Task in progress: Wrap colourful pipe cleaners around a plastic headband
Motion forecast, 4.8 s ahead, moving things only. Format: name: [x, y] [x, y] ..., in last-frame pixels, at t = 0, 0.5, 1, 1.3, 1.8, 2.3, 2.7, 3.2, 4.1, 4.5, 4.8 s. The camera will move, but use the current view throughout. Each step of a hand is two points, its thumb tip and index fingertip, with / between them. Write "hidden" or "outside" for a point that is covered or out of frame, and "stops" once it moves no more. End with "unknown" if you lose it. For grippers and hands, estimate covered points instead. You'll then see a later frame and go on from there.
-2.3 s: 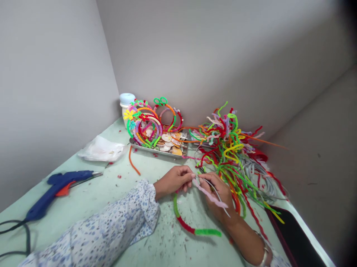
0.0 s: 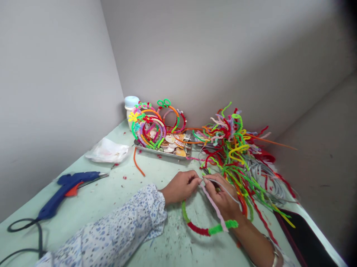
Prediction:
headband partly wrapped in green and red: [184, 202] [184, 202] [185, 203] [187, 200] [185, 200] [183, 199] [181, 197] [177, 193] [174, 193] stops
pale pink pipe cleaner: [214, 205] [213, 206] [214, 206] [215, 204] [213, 206] [212, 205] [209, 184] [211, 183] [213, 186] [211, 188] [211, 191]
left hand: [201, 180]/[199, 186] [200, 181]/[199, 186] [201, 181]/[199, 185] [201, 180]/[201, 181] [200, 179]/[200, 181] [200, 179]/[200, 182] [201, 180]/[199, 182] [200, 181]/[198, 184] [198, 184]/[197, 185] [198, 186]/[197, 187] [198, 187]/[197, 188]
right hand: [208, 181]/[204, 180] [208, 181]/[204, 180] [208, 181]/[204, 180] [211, 178]/[207, 177] [204, 180]/[202, 178] [204, 182]/[202, 180] [204, 183]/[201, 181] [205, 184]/[200, 181] [204, 185]/[199, 182] [205, 188]/[199, 184] [205, 189]/[198, 185]

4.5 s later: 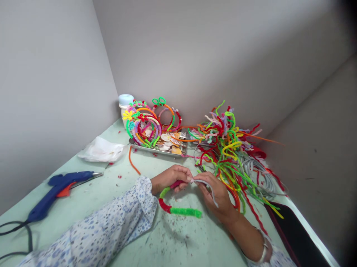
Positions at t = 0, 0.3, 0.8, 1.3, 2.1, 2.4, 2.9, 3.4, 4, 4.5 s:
pale pink pipe cleaner: [205, 183] [205, 185] [204, 187] [196, 176] [196, 176] [196, 174] [197, 172] [208, 165] [211, 160] [210, 158]
left hand: [192, 181]/[191, 182] [192, 182]/[192, 184] [192, 183]/[191, 184] [194, 175]/[192, 176] [194, 175]/[194, 178] [193, 173]/[193, 177] [194, 174]/[194, 179] [194, 173]/[194, 178] [194, 173]/[195, 176] [194, 174]/[195, 175]
right hand: [199, 183]/[193, 180] [200, 185]/[193, 181] [200, 186]/[193, 183] [201, 178]/[201, 175] stops

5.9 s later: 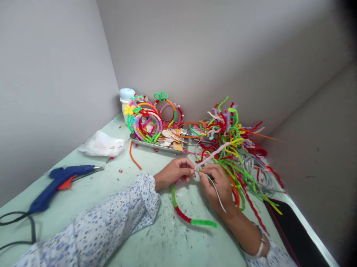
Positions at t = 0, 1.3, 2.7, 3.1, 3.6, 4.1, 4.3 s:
pale pink pipe cleaner: [211, 156] [207, 154] [202, 160] [204, 154] [203, 164] [206, 194] [209, 201]

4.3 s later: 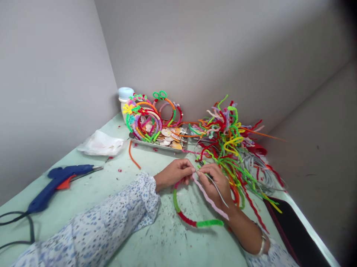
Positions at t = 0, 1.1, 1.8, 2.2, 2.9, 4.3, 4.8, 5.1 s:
pale pink pipe cleaner: [209, 200] [210, 201] [204, 193] [206, 195] [197, 182] [197, 173] stops

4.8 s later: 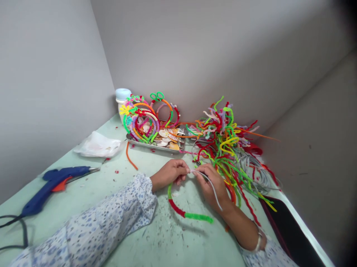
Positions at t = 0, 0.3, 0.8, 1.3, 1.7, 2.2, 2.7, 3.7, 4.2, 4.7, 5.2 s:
pale pink pipe cleaner: [192, 172] [192, 171] [192, 173] [191, 174] [191, 175] [191, 176] [192, 176] [192, 174] [195, 169] [205, 165] [214, 166]
right hand: [196, 173]/[195, 173] [196, 173]/[195, 173] [197, 175]/[195, 174] [198, 176]/[194, 176] [198, 177]/[194, 176] [199, 178]/[195, 178] [200, 177]/[195, 177] [198, 176]/[193, 174] [205, 167]/[199, 176] [198, 169]/[191, 170] [200, 166]/[196, 169]

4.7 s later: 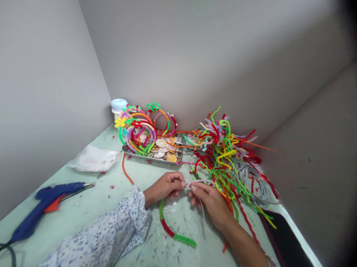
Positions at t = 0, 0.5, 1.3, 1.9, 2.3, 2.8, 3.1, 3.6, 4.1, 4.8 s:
headband partly wrapped in green and red: [162, 200] [162, 204] [160, 205] [162, 207] [162, 208] [161, 203] stops
pale pink pipe cleaner: [201, 182] [210, 183] [212, 184] [213, 184] [213, 184] [215, 183] [211, 181] [211, 181] [213, 185] [210, 203]
left hand: [187, 184]/[183, 187] [188, 189]/[188, 193] [190, 188]/[188, 193] [190, 189]/[188, 193] [190, 189]/[190, 193] [188, 187]/[187, 189] stops
right hand: [194, 186]/[187, 186] [196, 182]/[193, 185] [193, 186]/[191, 188] [195, 187]/[192, 190] [194, 187]/[193, 192] [197, 185]/[193, 189] [192, 188]/[191, 188] [191, 188]/[192, 190] [193, 190]/[191, 191] [195, 193]/[190, 194]

